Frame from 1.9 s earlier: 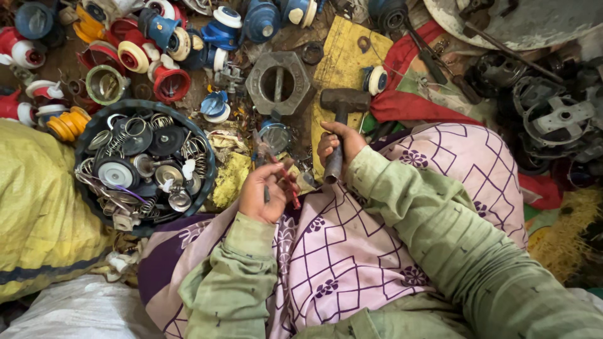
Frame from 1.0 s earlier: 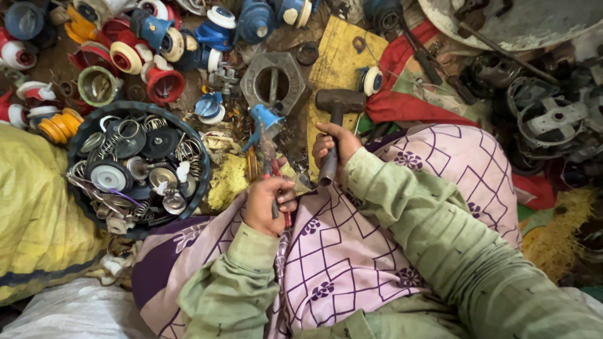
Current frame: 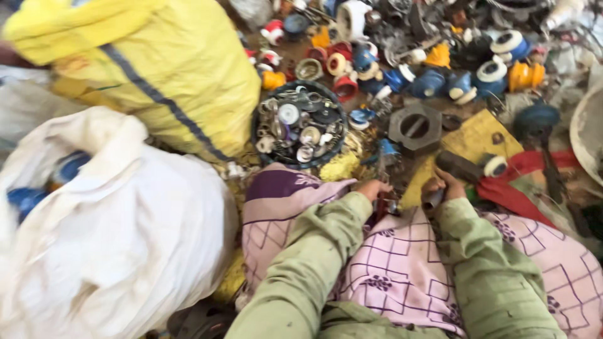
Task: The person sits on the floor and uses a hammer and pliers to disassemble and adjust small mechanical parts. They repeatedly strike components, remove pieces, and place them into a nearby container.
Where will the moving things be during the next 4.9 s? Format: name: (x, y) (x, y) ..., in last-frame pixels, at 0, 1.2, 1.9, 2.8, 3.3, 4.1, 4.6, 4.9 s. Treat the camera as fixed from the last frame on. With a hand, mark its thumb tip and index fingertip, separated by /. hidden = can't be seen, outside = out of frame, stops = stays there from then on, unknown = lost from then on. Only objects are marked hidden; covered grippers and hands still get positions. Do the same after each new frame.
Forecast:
small sledge hammer with metal handle: (451, 175) (455, 177) (453, 162) (428, 147) (478, 135) (453, 135) outside (408, 149)
left hand: (395, 181)/(397, 185) (397, 190)/(394, 191) (397, 189)/(387, 190) (398, 194)/(393, 195) (398, 197)/(395, 196) (396, 201)/(397, 202) (399, 200)/(395, 197) (396, 201)/(395, 203)
right hand: (437, 163)/(445, 180) (433, 169)/(429, 178) (422, 183)/(430, 187) (422, 182)/(437, 175) (448, 159)/(474, 138) (438, 173)/(455, 166) (475, 126)/(493, 130) (422, 177)/(430, 158)

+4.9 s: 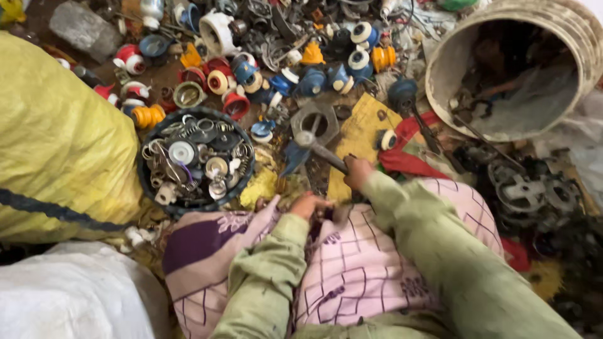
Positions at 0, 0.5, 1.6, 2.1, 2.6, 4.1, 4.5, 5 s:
small sledge hammer with metal handle: (318, 151) (357, 129) (374, 128) (355, 137) (347, 142) (347, 128) (310, 155) (382, 116)
left hand: (324, 201)/(325, 203) (326, 205)/(323, 203) (319, 192)/(324, 196) (316, 187)/(317, 195) (322, 191)/(319, 197) (312, 192)/(311, 199) (318, 199)/(316, 203) (322, 208)/(320, 209)
right hand: (339, 173)/(340, 154) (360, 167)/(367, 156) (368, 161)/(375, 156) (357, 169)/(364, 162) (351, 170)/(361, 164) (352, 166)/(354, 158) (324, 171)/(344, 168) (375, 147)/(376, 165)

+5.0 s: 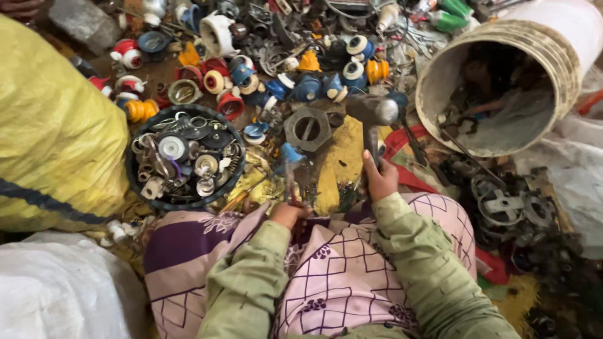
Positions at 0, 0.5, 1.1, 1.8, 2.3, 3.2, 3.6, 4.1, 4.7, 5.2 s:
small sledge hammer with metal handle: (372, 124) (355, 157) (360, 149) (360, 149) (360, 149) (360, 149) (360, 149) (360, 149) (360, 149) (357, 162)
red-handled pliers: (292, 191) (294, 180) (313, 191) (309, 197) (315, 197) (307, 191) (312, 191) (308, 193) (307, 191) (291, 185)
blue cone-shaped regulator housing: (291, 155) (299, 142) (349, 150) (344, 161) (340, 163) (335, 161) (341, 158) (340, 155) (325, 165) (314, 159)
left hand: (309, 212)/(307, 212) (309, 200)/(308, 199) (312, 210)/(324, 209) (303, 202)/(310, 201) (317, 207)/(319, 203) (314, 202)/(313, 199) (313, 218)/(309, 201) (309, 220)/(300, 195) (309, 205)/(286, 193) (287, 202)/(278, 196)
right hand: (363, 153)/(363, 170) (343, 164)/(349, 174) (358, 133)/(336, 144) (352, 143)/(345, 153) (346, 145)/(343, 155) (340, 145)/(345, 160) (345, 141)/(356, 154) (344, 141)/(353, 151) (334, 152)/(336, 162) (360, 153)/(367, 155)

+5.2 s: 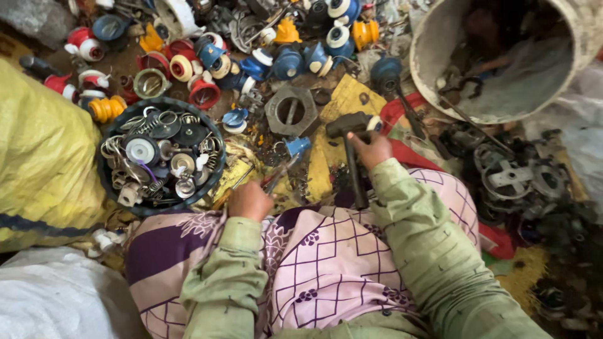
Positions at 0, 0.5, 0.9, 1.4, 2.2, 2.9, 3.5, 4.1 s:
small sledge hammer with metal handle: (350, 141) (348, 139) (350, 138) (355, 109) (432, 116) (381, 105) (362, 129) (365, 131)
red-handled pliers: (276, 177) (269, 162) (269, 160) (272, 161) (273, 160) (263, 159) (221, 234) outside
blue cone-shaped regulator housing: (298, 147) (297, 147) (295, 146) (293, 147) (295, 145) (291, 141) (278, 190) hidden
left hand: (273, 196)/(264, 191) (256, 177)/(251, 171) (251, 171)/(244, 166) (251, 171)/(244, 167) (251, 171)/(245, 168) (247, 175)/(241, 170) (214, 267)/(186, 249) outside
right hand: (348, 135)/(357, 136) (339, 155)/(348, 158) (333, 141)/(336, 147) (336, 144)/(337, 129) (358, 137)/(355, 131) (363, 136)/(368, 124) (352, 140)/(353, 143) (353, 166)/(352, 143)

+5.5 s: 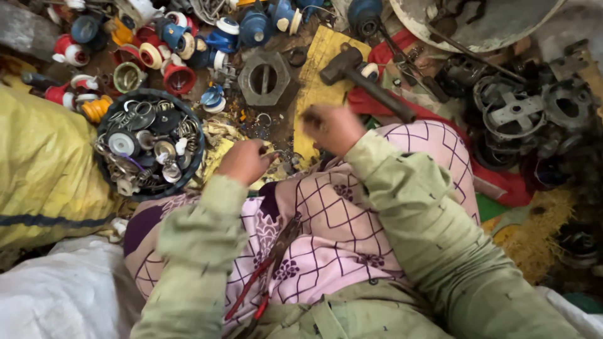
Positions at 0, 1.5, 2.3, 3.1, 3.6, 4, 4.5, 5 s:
left hand: (275, 157)/(260, 152) (256, 122)/(260, 122) (112, 128)/(103, 131) (137, 158)/(127, 161) (117, 157)/(110, 167) (101, 156)/(96, 162) (79, 160)/(77, 162) (95, 147)/(89, 156)

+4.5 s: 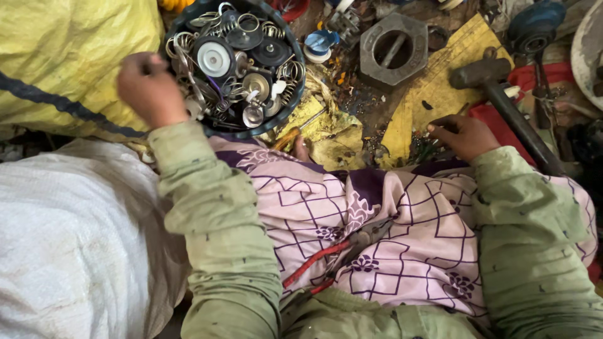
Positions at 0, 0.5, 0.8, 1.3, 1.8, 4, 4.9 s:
left hand: (159, 58)/(155, 60) (189, 52)/(177, 59) (339, 55)/(334, 43) (348, 45)/(347, 47) (352, 48)/(347, 51) (352, 86)/(342, 85) (371, 81)/(358, 78)
right hand: (432, 129)/(434, 127) (431, 130)/(434, 127) (427, 127)/(433, 122) (436, 62)/(441, 36) (433, 65)/(444, 43) outside outside

